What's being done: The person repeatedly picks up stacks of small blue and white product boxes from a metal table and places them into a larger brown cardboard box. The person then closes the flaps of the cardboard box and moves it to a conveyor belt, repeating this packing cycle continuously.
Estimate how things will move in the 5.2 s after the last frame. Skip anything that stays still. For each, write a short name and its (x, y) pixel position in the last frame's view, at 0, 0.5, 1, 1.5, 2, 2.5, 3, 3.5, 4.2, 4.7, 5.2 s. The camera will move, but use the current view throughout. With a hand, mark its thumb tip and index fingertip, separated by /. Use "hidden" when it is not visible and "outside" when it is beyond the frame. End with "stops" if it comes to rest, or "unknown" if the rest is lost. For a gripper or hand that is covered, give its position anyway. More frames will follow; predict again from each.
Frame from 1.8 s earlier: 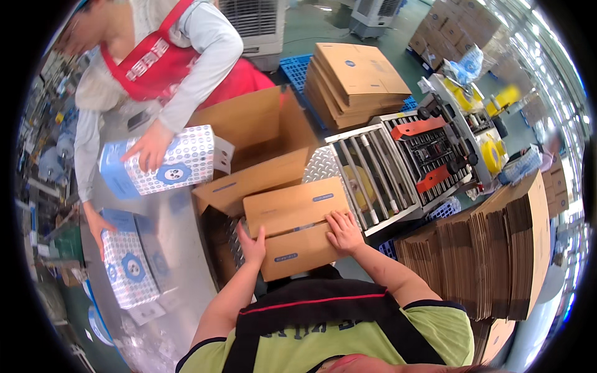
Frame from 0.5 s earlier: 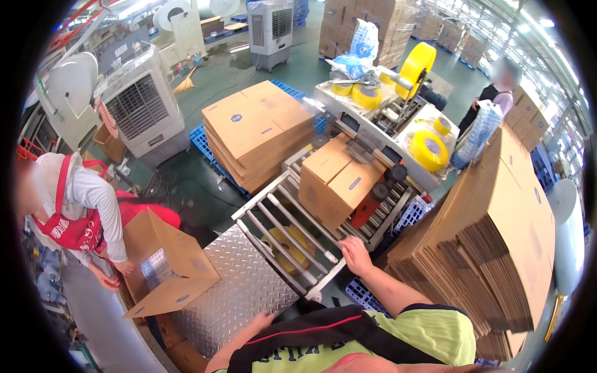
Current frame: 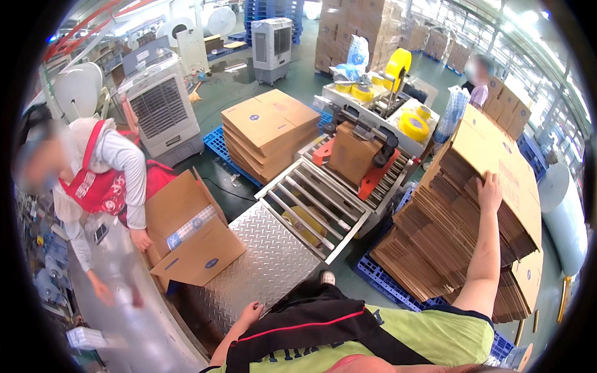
brown cardboard box: (499, 173) (348, 210) (234, 295) (232, 271) (246, 261) (227, 288) (280, 252) (258, 274) (233, 284) (238, 271) (223, 286)
left hand: (263, 305)/(258, 303) (253, 316)/(216, 291) (203, 326)/(183, 311) (220, 315)/(215, 317) (272, 299)/(262, 288) (195, 303)/(177, 307) (212, 281)/(218, 279) (215, 317)/(203, 315) outside outside outside
right hand: (479, 182)/(488, 172) (323, 264)/(353, 251) (267, 262)/(252, 244) (266, 206)/(255, 182) (258, 265)/(246, 265) (266, 235)/(258, 226) (276, 266)/(263, 248) (309, 254)/(313, 237) (257, 277)/(259, 249) (271, 264)/(272, 247) (261, 274)/(259, 257)

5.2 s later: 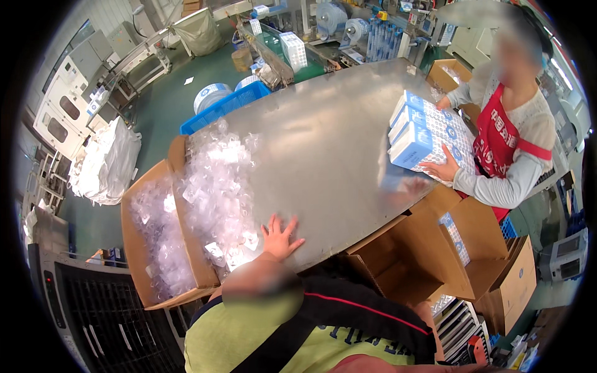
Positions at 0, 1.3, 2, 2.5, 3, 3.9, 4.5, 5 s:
brown cardboard box: (399, 261) (411, 273) stops
blue and white product box: (293, 51) (341, 79) (358, 102) (343, 122) (336, 133) (356, 155) (396, 179) (440, 295)
blue and white product box: (256, 26) (256, 26) (323, 69) (333, 156) (331, 167) (343, 187) (383, 211) (417, 314)
blue and white product box: hidden (263, 13) (263, 13) (263, 13) (263, 13) (363, 116) (418, 145) (467, 265)
left hand: (302, 241)/(294, 219) (362, 164)/(363, 151) (361, 104)/(354, 96) (349, 207)/(372, 182) (348, 217)/(358, 182) (393, 171)/(401, 154) (333, 149)/(347, 151) (407, 245)/(411, 255)
right hand: (407, 303)/(419, 299) (377, 181)/(402, 156) (383, 171)/(406, 150) (374, 176)/(379, 149) (360, 192)/(368, 165) (340, 212)/(358, 181) (449, 181)/(436, 170) (493, 308)/(492, 297)

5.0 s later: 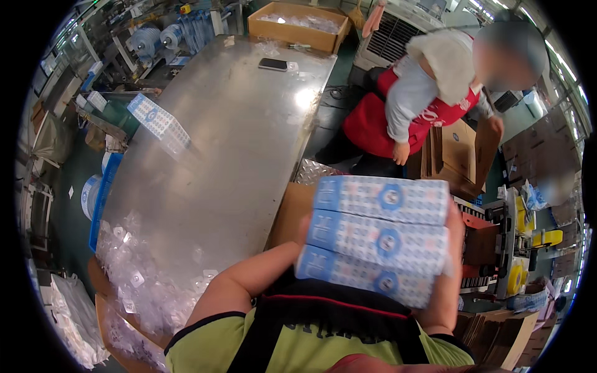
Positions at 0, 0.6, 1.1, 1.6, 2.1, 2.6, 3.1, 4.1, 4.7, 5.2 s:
blue and white product box: (378, 241) (343, 226) (337, 232) (337, 232) (337, 232) (337, 232) (337, 232) (337, 232) hidden hidden
blue and white product box: (366, 276) (341, 253) (333, 254) (333, 254) (333, 254) (333, 254) hidden hidden hidden hidden
blue and white product box: (381, 199) (346, 200) (344, 208) (344, 208) (344, 208) (344, 208) hidden hidden hidden hidden
blue and white product box: (159, 123) (159, 123) (159, 123) (159, 123) (159, 123) (159, 123) (207, 150) (200, 230) (291, 254) (345, 264)
blue and white product box: (96, 100) (96, 100) (96, 100) (96, 100) (96, 100) (96, 100) (124, 133) (178, 199) (285, 200) (354, 234)
blue and white product box: hidden hidden hidden (77, 174) (77, 174) (77, 174) (77, 174) (137, 174) (271, 143) (361, 204)
left hand: (315, 210)/(327, 214) (328, 250)/(331, 213) (226, 271)/(197, 269) (206, 249)/(204, 246) (240, 221)/(241, 216) (323, 213)/(332, 216) (159, 126)/(136, 128) (238, 248)/(253, 231) (230, 182)/(248, 177) (329, 245)/(326, 202)
right hand: (448, 209)/(439, 197) (361, 255)/(363, 216) (360, 249)/(358, 214) (362, 252)/(357, 226) (374, 236)/(374, 214) (306, 181)/(304, 159) (251, 187)/(255, 148) (257, 166)/(245, 131) (396, 142)/(365, 134) (374, 252)/(390, 216)

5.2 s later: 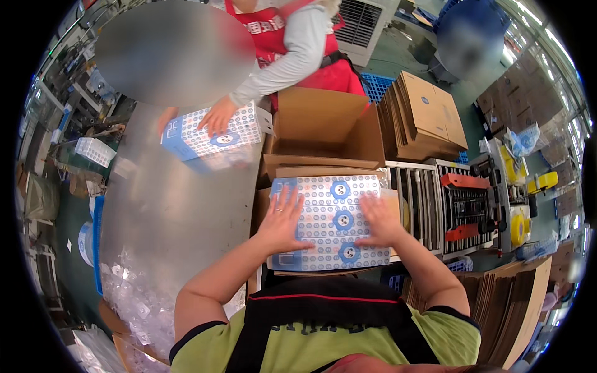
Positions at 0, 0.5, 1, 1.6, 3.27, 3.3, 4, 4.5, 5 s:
brown cardboard box: (326, 219) (326, 219) (350, 221) (354, 225) (484, 201) (484, 201) (484, 201) hidden hidden
brown cardboard box: (536, 303) (536, 303) (536, 303) (536, 303) (536, 303) (536, 303) (536, 299) (383, 262) (402, 223)
blue and white product box: (328, 254) (325, 249) (348, 249) hidden hidden hidden hidden hidden hidden
blue and white product box: (328, 222) (324, 221) (351, 223) (353, 206) hidden hidden hidden hidden hidden
blue and white product box: (326, 191) (326, 196) (354, 198) hidden hidden hidden hidden hidden hidden
left hand: (310, 238)/(296, 196) (307, 238)/(297, 202) (278, 199)/(275, 197) (319, 223)/(296, 198) (327, 243)/(322, 247) (323, 243)/(318, 247) (351, 250)/(355, 217) (332, 252)/(330, 239) (370, 257)/(359, 252)
right hand: (358, 234)/(366, 195) (344, 236)/(352, 205) (411, 235)/(427, 214) (378, 204)/(388, 187) (491, 252)/(493, 249) (499, 257)/(501, 254) (509, 296)/(510, 302) (422, 255)/(434, 232) (441, 209)/(444, 178)

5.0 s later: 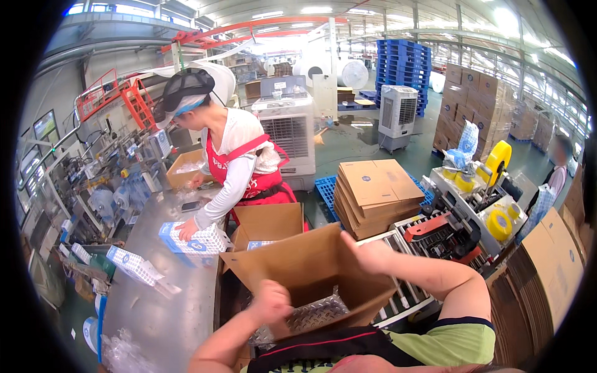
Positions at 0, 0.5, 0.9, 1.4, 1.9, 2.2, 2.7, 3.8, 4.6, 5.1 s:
brown cardboard box: (308, 280) (319, 288) (292, 302) (329, 296) (328, 303) (327, 300) (274, 303) (276, 300) (280, 300) (282, 298)
left hand: (295, 314)/(285, 312) (313, 303)/(306, 278) (275, 299)/(253, 288) (250, 296)/(263, 303) (264, 314)/(263, 311) (283, 315)/(277, 316) (195, 354)/(180, 352) (192, 368)/(185, 362) outside/(162, 369) (182, 339)/(179, 333)
right hand: (357, 259)/(348, 234) (315, 261)/(307, 244) (342, 287)/(336, 274) (366, 284)/(356, 273) (391, 297)/(393, 274) (371, 297)/(379, 285) (311, 315)/(319, 295) (315, 309)/(326, 293) (318, 310)/(331, 292) (315, 312)/(330, 305)

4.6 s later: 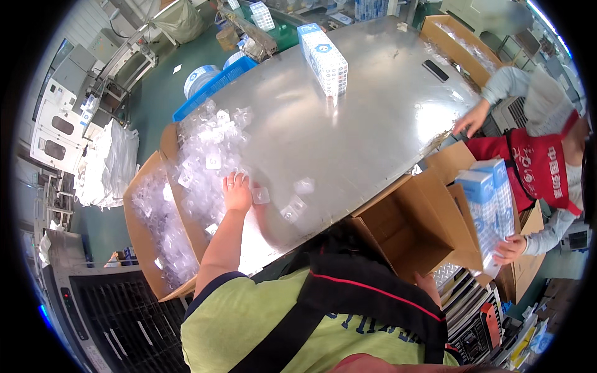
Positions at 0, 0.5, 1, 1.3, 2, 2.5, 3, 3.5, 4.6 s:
brown cardboard box: (409, 228) (415, 234) (401, 202) stops
blue and white product box: (323, 59) (323, 59) (323, 59) (328, 50) (312, 103) (296, 88) (334, 109) (497, 211) (413, 232)
blue and white product box: (262, 16) (262, 16) (291, 32) (285, 32) (274, 102) (286, 103) (325, 112) (463, 230) (398, 248)
blue and white product box: hidden outside outside outside outside (282, 48) (334, 72) (525, 133) (430, 214)
left hand: (246, 189)/(246, 177) (308, 183)/(309, 171) (316, 56)/(302, 42) (334, 95)/(320, 77) (335, 173)/(344, 130) (339, 175)/(343, 134) (285, 104)/(288, 105) (454, 188)/(462, 198) (379, 226)/(389, 202)
right hand: (415, 273)/(434, 273) (416, 279)/(425, 286) (364, 114)/(383, 86) (339, 85)/(363, 67) (351, 139)/(359, 111) (353, 94)/(353, 63) (393, 113)/(373, 111) (528, 242)/(513, 228) (408, 264)/(432, 236)

